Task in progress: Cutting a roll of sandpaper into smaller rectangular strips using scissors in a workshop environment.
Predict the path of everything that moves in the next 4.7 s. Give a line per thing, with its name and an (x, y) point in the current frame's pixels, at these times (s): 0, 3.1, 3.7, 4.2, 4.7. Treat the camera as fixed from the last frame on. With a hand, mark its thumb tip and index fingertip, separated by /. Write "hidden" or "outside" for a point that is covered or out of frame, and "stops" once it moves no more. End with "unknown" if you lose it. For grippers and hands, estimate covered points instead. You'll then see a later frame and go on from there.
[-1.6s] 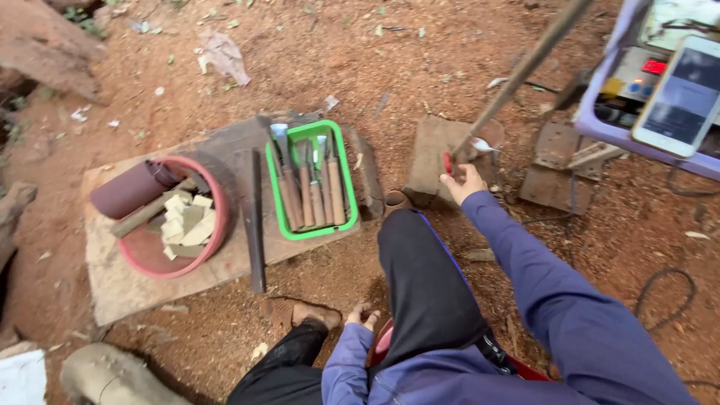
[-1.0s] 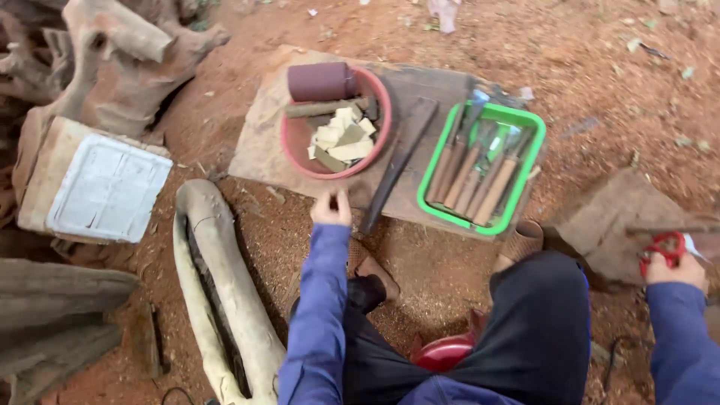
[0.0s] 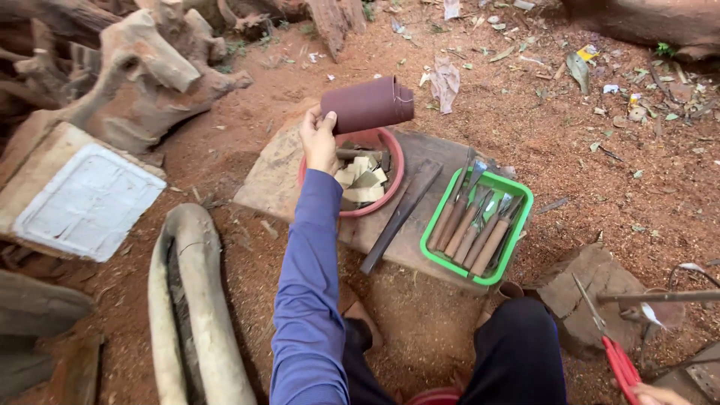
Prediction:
red-handled scissors: (610, 343) outside stops
maroon sandpaper roll: (367, 106) (462, 343) (492, 372) (500, 377) (489, 303)
left hand: (331, 116)/(329, 108) (414, 369)/(423, 352) outside/(430, 397) outside/(461, 369) (440, 320)/(425, 312)
right hand: (625, 402)/(624, 384) outside outside/(500, 398) outside/(535, 367) (521, 323)/(562, 292)

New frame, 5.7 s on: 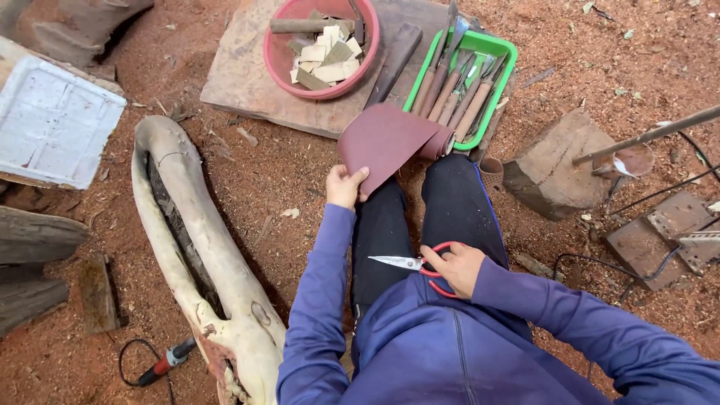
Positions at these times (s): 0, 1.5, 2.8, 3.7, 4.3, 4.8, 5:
red-handled scissors: (428, 268) (438, 265) (437, 265) (450, 232) (448, 231) (451, 236) (472, 255)
maroon sandpaper roll: (399, 141) (386, 194) (384, 197) (380, 201) stops
left hand: (366, 169)/(355, 169) (345, 261)/(339, 258) (343, 261)/(334, 261) (339, 270)/(330, 269) (340, 269)/(331, 269) (337, 270)/(329, 269) (332, 271)/(323, 269)
right hand: (448, 278)/(425, 249) (444, 285)/(443, 279) (443, 287)/(442, 279) (453, 252)/(451, 248) (450, 253)/(446, 246) (452, 256)/(450, 249) (482, 275)/(483, 252)

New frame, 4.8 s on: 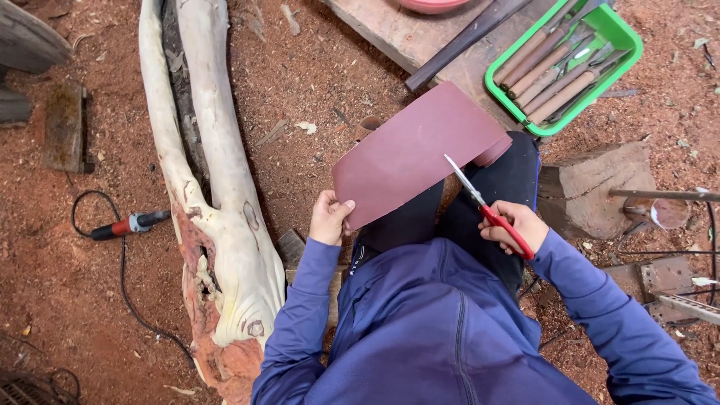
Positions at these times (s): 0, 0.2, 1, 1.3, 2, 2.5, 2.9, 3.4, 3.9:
red-handled scissors: (489, 214) (500, 240) (459, 242) stops
maroon sandpaper roll: (424, 151) (421, 151) (427, 133) (508, 175) (546, 192) (541, 193) (541, 187) (607, 266) (515, 121)
sandpaper sheet with blue-printed backing: hidden hidden hidden hidden hidden hidden hidden (399, 74) (400, 154)
left hand: (351, 202)/(341, 198) (346, 201)/(336, 195) (325, 184)/(304, 170) (351, 148)/(323, 118) (513, 143)/(500, 137) (520, 138)/(507, 136) (517, 118)/(510, 124) (373, 2)/(371, 23) (493, 145)/(477, 96)
right hand: (482, 233)/(482, 226) (502, 262)/(511, 242) (485, 159)/(487, 113) (528, 193)/(515, 145) (535, 190)/(534, 140) (519, 166)/(518, 141) (529, 151)/(533, 147) (571, 213)/(576, 213) (565, 95)/(558, 91)

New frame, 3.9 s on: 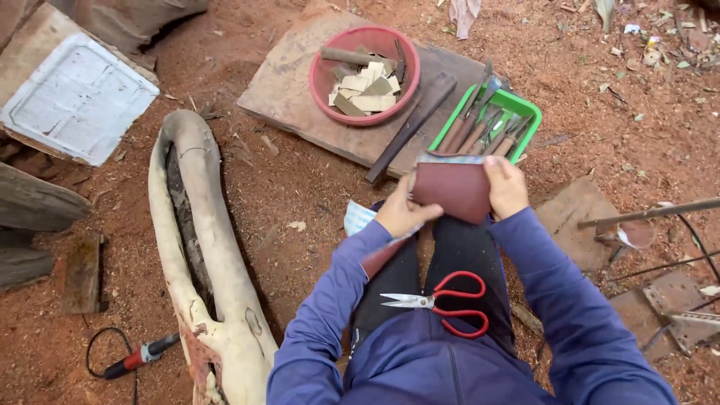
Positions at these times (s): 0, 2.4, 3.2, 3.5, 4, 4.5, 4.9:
maroon sandpaper roll: (452, 189) (345, 77) stops
sandpaper sheet with blue-printed backing: (371, 234) (335, 231) (437, 204) (442, 209) (453, 206) (452, 217) (456, 226)
left hand: (443, 210)/(422, 174) (307, 164)/(315, 171) (406, 183)/(365, 146) (409, 183)/(392, 157) (433, 183)/(423, 169) (449, 185)/(437, 176) (454, 189)/(437, 194)
right hand: (488, 159)/(482, 158) (672, 276)/(633, 265) (492, 206)/(485, 184) (499, 210)/(492, 188) (509, 198)/(493, 159) (456, 173)/(457, 163) (461, 174)/(460, 175)

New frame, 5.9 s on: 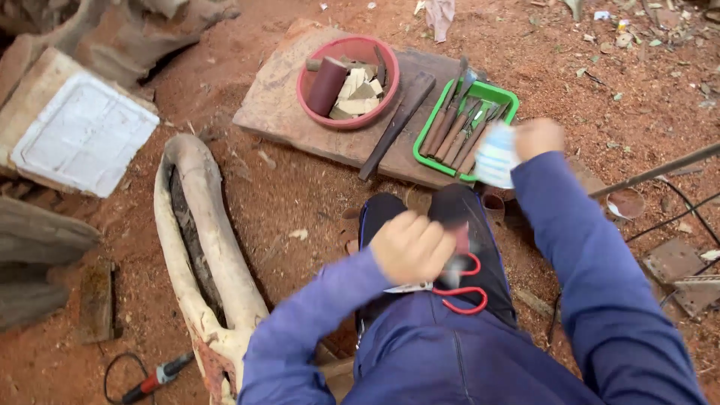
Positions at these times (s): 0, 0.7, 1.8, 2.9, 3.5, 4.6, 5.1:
sandpaper sheet with blue-printed backing: (456, 250) (444, 163) (442, 178) (452, 191) (445, 209) (449, 220) (459, 214)
left hand: (450, 246)/(439, 246) (395, 166)/(407, 176) (397, 183)/(412, 176) (415, 190)/(421, 202) (434, 215)/(440, 230) (419, 212)/(417, 216) (423, 214)/(419, 199)
right hand: (518, 130)/(522, 134) (475, 142)/(478, 148) (471, 167)/(474, 148) (473, 193)/(494, 152) (462, 201)/(457, 195) (480, 193)/(472, 195) (490, 185)/(489, 188)

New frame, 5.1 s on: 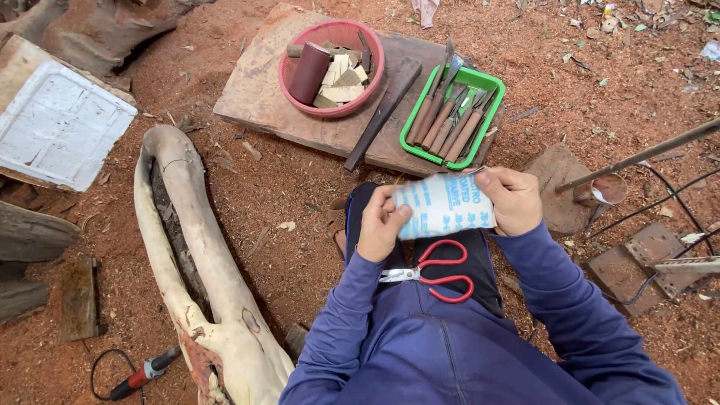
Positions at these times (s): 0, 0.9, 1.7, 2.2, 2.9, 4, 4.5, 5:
red-handled scissors: (431, 272) (431, 272) (431, 272) (431, 272) (431, 272) (415, 260) (388, 225) (366, 237)
sandpaper sheet with blue-printed backing: (443, 205) (450, 207) (452, 209) (433, 195) (404, 191) (234, 167) (242, 182) (268, 193)
left hand: (408, 205)/(404, 190) (399, 203)/(389, 182) (397, 193)/(413, 192) (378, 189)/(393, 189) (374, 188)/(376, 186) (207, 160)/(209, 158) (220, 185)/(221, 188) (244, 198)/(245, 196)
right hand: (475, 174)/(474, 177) (492, 172)/(482, 176) (494, 169)/(489, 191) (475, 203)/(474, 169) (460, 214)/(464, 197) (426, 273)/(414, 252) (382, 249)/(389, 240) (366, 263)/(365, 248)

